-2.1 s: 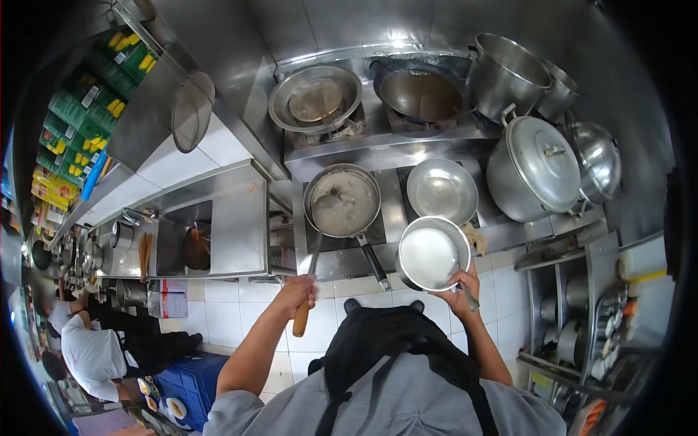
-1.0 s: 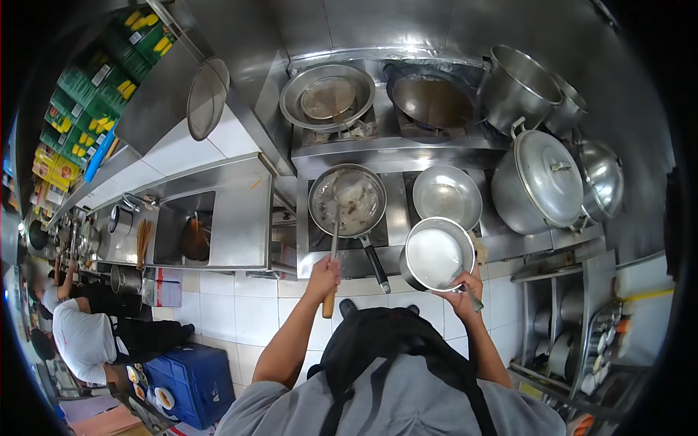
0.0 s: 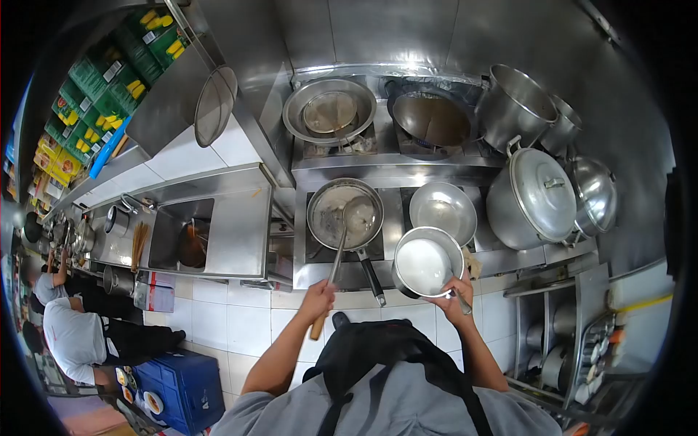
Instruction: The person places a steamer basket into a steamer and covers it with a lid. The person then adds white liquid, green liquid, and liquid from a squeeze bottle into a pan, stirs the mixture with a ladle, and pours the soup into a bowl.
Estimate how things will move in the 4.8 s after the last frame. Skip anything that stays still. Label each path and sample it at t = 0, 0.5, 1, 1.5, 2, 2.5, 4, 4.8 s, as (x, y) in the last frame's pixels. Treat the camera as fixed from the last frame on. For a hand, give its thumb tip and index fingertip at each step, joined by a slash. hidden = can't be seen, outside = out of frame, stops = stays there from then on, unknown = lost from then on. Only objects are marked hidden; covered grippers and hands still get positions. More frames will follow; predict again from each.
metal ladle with wooden handle: (337, 259) (333, 261) (324, 260) (317, 250) (321, 250) (325, 251) (321, 268) (310, 247)
small steel pot of white liquid: (428, 263) (398, 215) (379, 197) (373, 195) (373, 195) (375, 196) (405, 219) (580, 291)
left hand: (332, 285)/(335, 285) (326, 283)/(328, 288) (319, 281)/(321, 288) (319, 272)/(318, 277) (324, 267)/(323, 274) (328, 269)/(328, 276) (318, 288)/(320, 292) (308, 275)/(305, 274)
right hand: (424, 298)/(444, 291) (404, 248)/(423, 237) (388, 224)/(401, 211) (386, 223)/(398, 209) (388, 223)/(399, 209) (389, 223)/(401, 210) (410, 250)/(429, 250) (564, 305)/(570, 314)

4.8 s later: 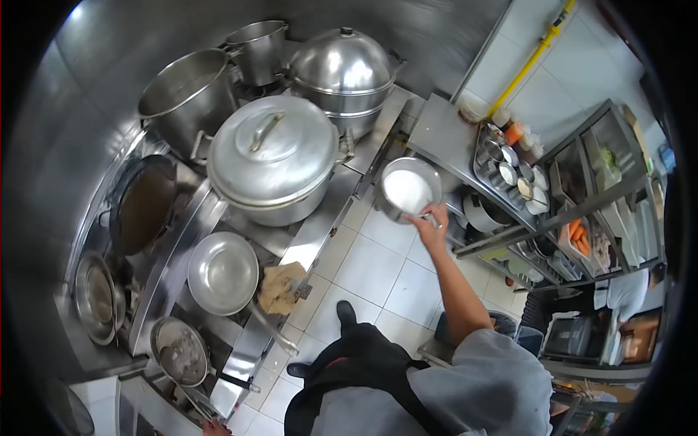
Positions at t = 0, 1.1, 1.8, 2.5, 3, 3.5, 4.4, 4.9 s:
metal ladle with wooden handle: (190, 399) (170, 376) (185, 421) hidden hidden hidden hidden hidden
small steel pot of white liquid: (408, 190) (459, 140) stops
left hand: (211, 415)/(209, 415) (183, 411)/(167, 396) outside/(196, 435) (205, 400)/(206, 394) (243, 402)/(235, 392) outside outside outside
right hand: (407, 217)/(425, 215) (459, 149)/(473, 148) (406, 408)/(412, 401) outside outside outside outside outside

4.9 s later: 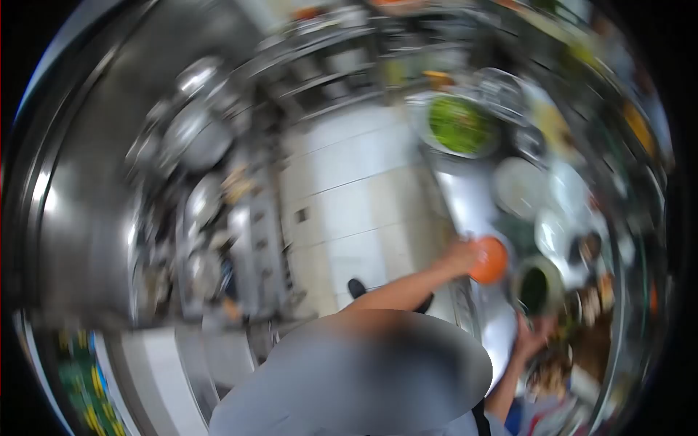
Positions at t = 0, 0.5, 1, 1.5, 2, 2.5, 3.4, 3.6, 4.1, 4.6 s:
metal ladle with wooden handle: hidden (214, 293) (199, 301) (211, 297) (209, 307) (196, 283) (211, 300) (206, 284) (193, 293) (179, 289)
translucent plastic container of green liquid: (537, 289) (450, 196) (260, 172) (213, 188) (208, 193) (197, 205) (172, 240) (171, 243) (176, 248) (181, 254)
round orange lid: (487, 259) (426, 269) hidden hidden hidden hidden hidden hidden hidden hidden
left hand: (477, 254)/(473, 244) (212, 297)/(211, 301) (211, 309)/(208, 312) (223, 318)/(213, 314) (220, 310)/(219, 313) (203, 282)/(207, 284) (221, 302)/(220, 303) (216, 289)/(222, 289) (203, 296)/(206, 296) (187, 295)/(190, 295)
right hand: (522, 312)/(541, 307) (432, 226)/(464, 194) (246, 194)/(252, 177) (207, 195)/(208, 178) (205, 197)/(203, 181) (197, 207)/(193, 191) (175, 239)/(170, 227) (175, 242)/(170, 230) (181, 245)/(174, 237) (184, 248)/(177, 246)

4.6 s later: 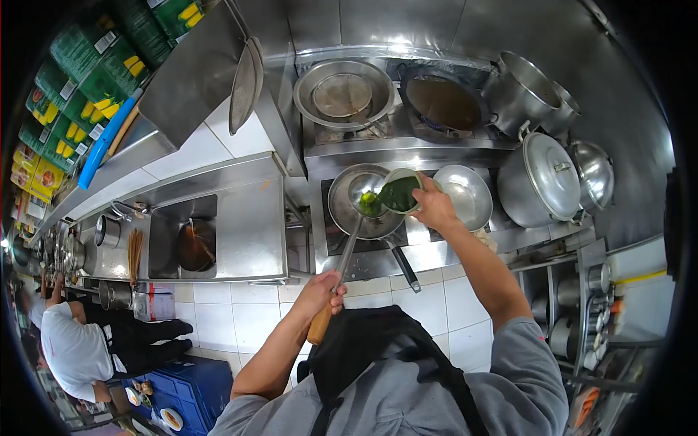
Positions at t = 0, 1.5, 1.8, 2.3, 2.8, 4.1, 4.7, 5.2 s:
metal ladle with wooden handle: (349, 249) (335, 248) (360, 251) (337, 238) (338, 250) (363, 254) (349, 235) (333, 251)
translucent plastic container of green liquid: (401, 192) (447, 229) (461, 249) (472, 264) (469, 262) (453, 232) (442, 210) (432, 199)
left hand: (340, 273)/(341, 277) (334, 273)/(334, 268) (353, 281)/(354, 282) (333, 263)/(327, 245) (306, 282)/(316, 262) (359, 276)/(359, 278) (345, 263)/(339, 242) (307, 286)/(315, 263)
right hand: (412, 213)/(416, 198) (445, 249)/(465, 249) (457, 272)/(477, 273) (467, 286)/(485, 288) (464, 284)/(483, 286) (451, 258)/(471, 254) (442, 235)/(464, 230) (433, 222)/(453, 215)

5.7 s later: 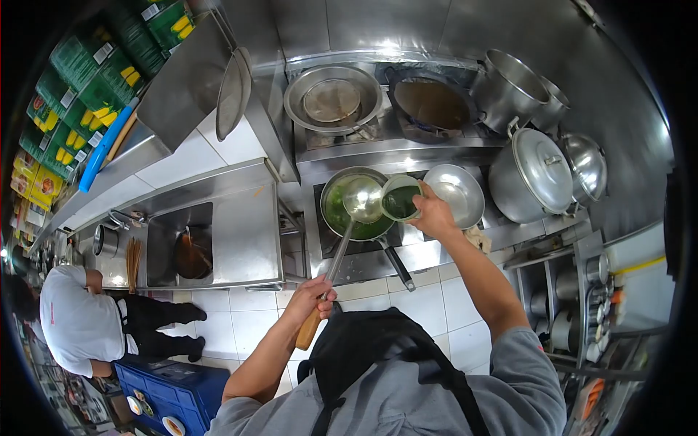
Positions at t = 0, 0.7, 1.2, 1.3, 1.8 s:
metal ladle with wooden handle: (339, 256) (344, 254) (349, 253) (346, 251) (324, 258)
translucent plastic container of green liquid: (402, 198) (401, 200) (406, 202) (408, 200) (437, 221)
left hand: (329, 282)/(330, 283) (332, 277)/(339, 276) (335, 273)/(344, 272) (333, 270)/(341, 270) (325, 280)/(325, 273)
right hand: (410, 220)/(415, 204) (411, 221)/(413, 204) (414, 222)/(416, 206) (415, 222)/(422, 208) (436, 242)/(459, 240)

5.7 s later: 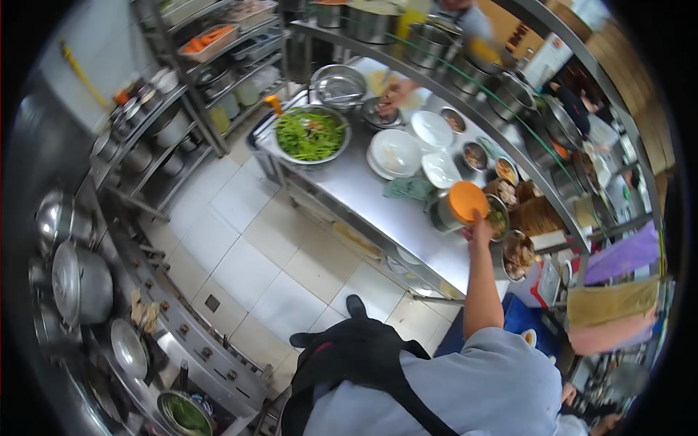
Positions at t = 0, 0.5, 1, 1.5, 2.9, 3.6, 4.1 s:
metal ladle with wooden handle: hidden hidden hidden outside (194, 431) outside outside
squeeze bottle of yellow liquid: (410, 26) (410, 26) hidden hidden (132, 379) (151, 403) (156, 407)

